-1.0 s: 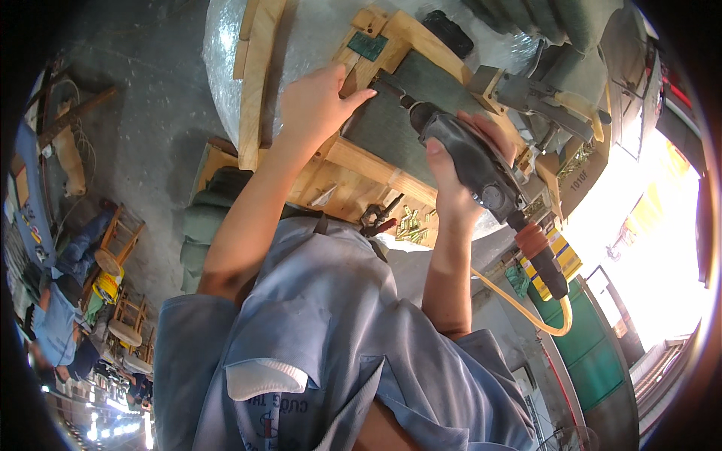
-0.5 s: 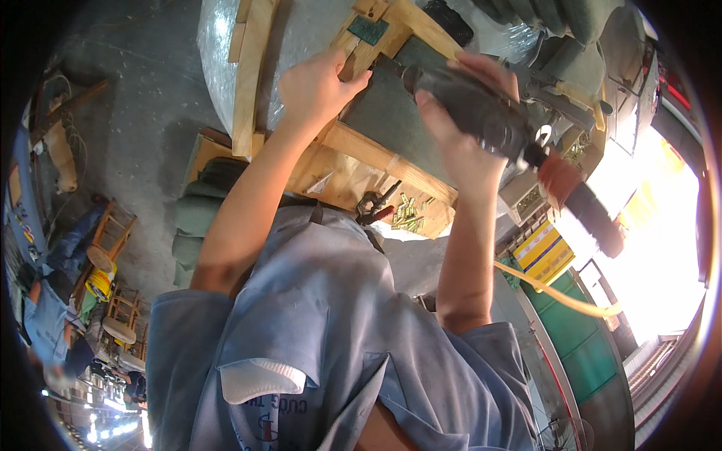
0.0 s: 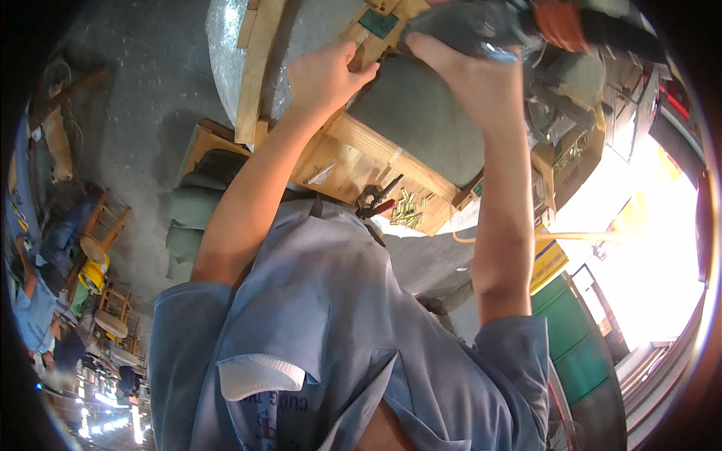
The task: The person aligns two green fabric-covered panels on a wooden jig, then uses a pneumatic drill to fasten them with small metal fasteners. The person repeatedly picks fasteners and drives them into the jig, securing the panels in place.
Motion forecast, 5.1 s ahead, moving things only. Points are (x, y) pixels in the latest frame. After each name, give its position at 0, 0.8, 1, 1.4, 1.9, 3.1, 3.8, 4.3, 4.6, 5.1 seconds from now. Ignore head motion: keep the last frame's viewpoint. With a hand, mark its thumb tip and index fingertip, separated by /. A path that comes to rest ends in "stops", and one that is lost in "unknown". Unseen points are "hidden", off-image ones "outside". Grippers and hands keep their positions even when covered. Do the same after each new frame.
black and grey pneumatic drill: (485, 29) (459, 264) (456, 259) (470, 249) (489, 203) (483, 192) (487, 188) (484, 189) (490, 185) (489, 180)
left hand: (378, 68)/(338, 69) (332, 174)/(337, 163) (376, 204)/(384, 185) (400, 198)/(401, 184) (412, 200)/(419, 196) outside outside outside outside (384, 44)/(352, 5)
right hand: (414, 42)/(429, 21) (461, 262)/(471, 245) (463, 261)/(466, 243) (475, 247)/(475, 229) (495, 200)/(485, 182) (489, 206)/(467, 191) (491, 202)/(469, 187) (489, 202)/(467, 188) (490, 197)/(468, 195) (483, 190)/(461, 188)

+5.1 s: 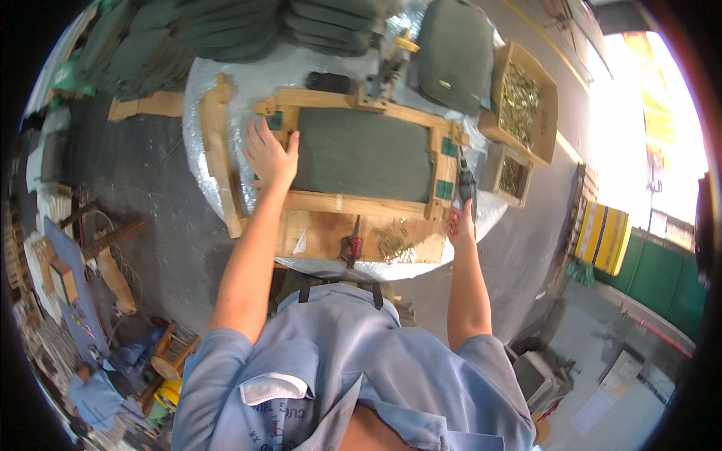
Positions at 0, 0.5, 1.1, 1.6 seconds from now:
black and grey pneumatic drill: (466, 186) (456, 187) (436, 188) (436, 188)
left hand: (296, 133)/(261, 121) (297, 149)/(268, 134) stops
right hand: (471, 199)/(452, 210) (451, 60)/(449, 57) (389, 17)/(390, 24) (394, 8)/(391, 15)

